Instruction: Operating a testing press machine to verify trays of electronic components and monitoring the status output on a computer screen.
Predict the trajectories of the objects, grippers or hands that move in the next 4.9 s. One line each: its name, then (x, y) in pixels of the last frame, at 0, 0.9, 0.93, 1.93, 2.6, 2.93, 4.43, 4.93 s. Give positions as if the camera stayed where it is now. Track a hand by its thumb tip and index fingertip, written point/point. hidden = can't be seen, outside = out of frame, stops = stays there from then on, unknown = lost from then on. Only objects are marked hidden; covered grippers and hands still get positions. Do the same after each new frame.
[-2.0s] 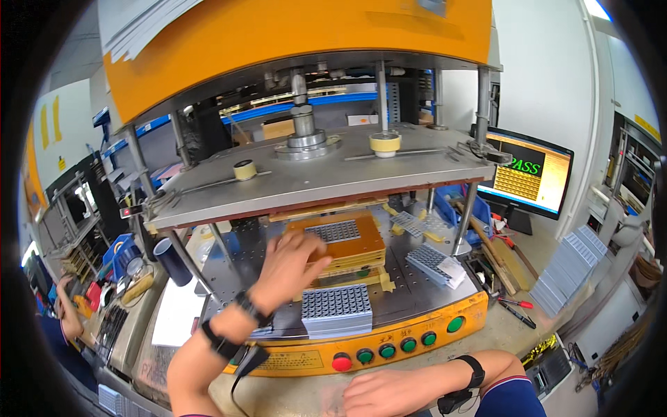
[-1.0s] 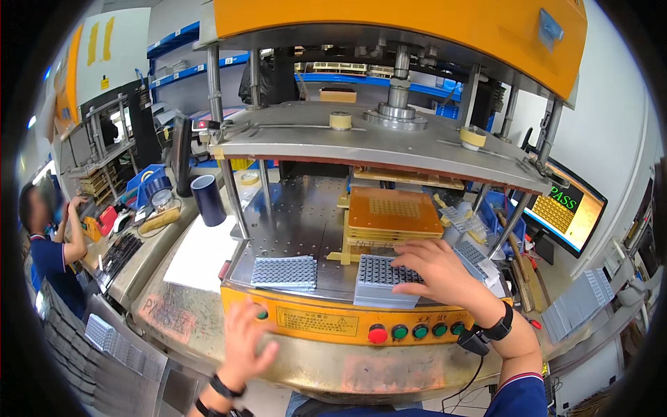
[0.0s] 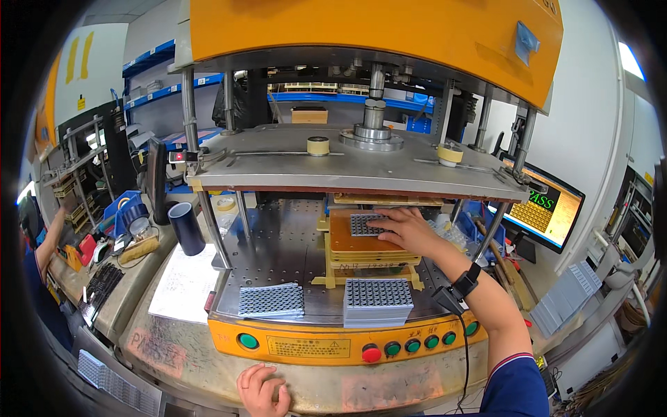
gray gridded component tray: (374, 224) (368, 230) (368, 230) (368, 230) (368, 230) (368, 227) (273, 299) (273, 299)
gray gridded component tray: (377, 293) (377, 293) (377, 293) (377, 293) (377, 293) (377, 293) (377, 222) (374, 225)
left hand: (285, 385)/(281, 380) (280, 383)/(275, 377) (280, 381)/(274, 375) (270, 370)/(256, 361) (293, 356)/(289, 344) (364, 238)/(360, 220) (260, 377)/(259, 372) (259, 377)/(259, 374)
right hand: (380, 238)/(370, 225) (394, 326)/(373, 288) (398, 349)/(375, 317) outside/(390, 406) outside/(378, 412) outside/(390, 408) (384, 236)/(378, 223) (381, 237)/(373, 226)

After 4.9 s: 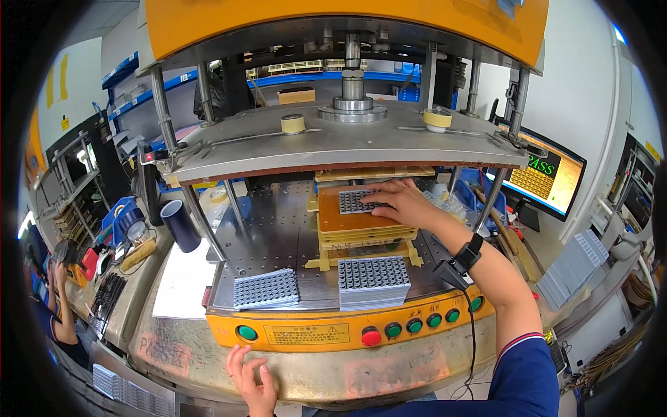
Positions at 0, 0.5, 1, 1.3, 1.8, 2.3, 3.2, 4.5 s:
gray gridded component tray: (365, 201) (370, 205) (370, 205) (370, 205) (370, 205) (370, 205) (298, 226) (265, 288)
gray gridded component tray: (373, 273) (373, 273) (373, 273) (373, 273) (373, 273) (373, 273) (373, 273) (365, 201)
left hand: (262, 368)/(262, 365) (267, 366)/(269, 368) (274, 361)/(262, 352) (267, 362)/(265, 356) (265, 360)/(263, 355) (280, 349)/(277, 342) (288, 251)/(285, 220) (282, 379)/(277, 374)
right hand: (373, 213)/(365, 201) (380, 230)/(369, 203) (414, 410)/(386, 391) (403, 397)/(376, 384) (404, 400)/(378, 383) (404, 398)/(376, 383) (422, 373)/(398, 351) (370, 213)/(361, 201)

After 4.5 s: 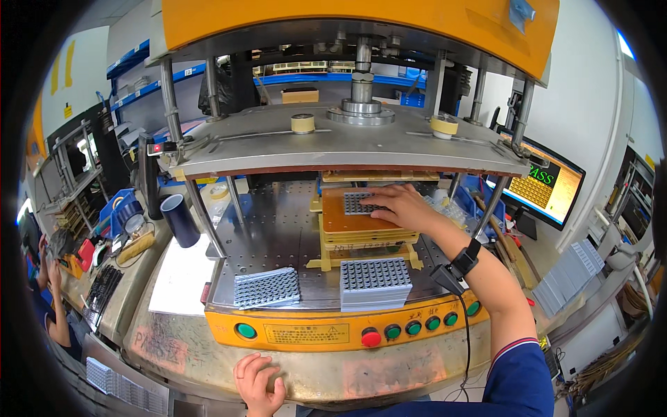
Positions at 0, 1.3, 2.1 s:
left hand: (280, 378)/(275, 373) (268, 361)/(262, 355) (257, 361)/(255, 355)
right hand: (372, 216)/(364, 204) (426, 407)/(395, 390) (411, 394)/(381, 378)

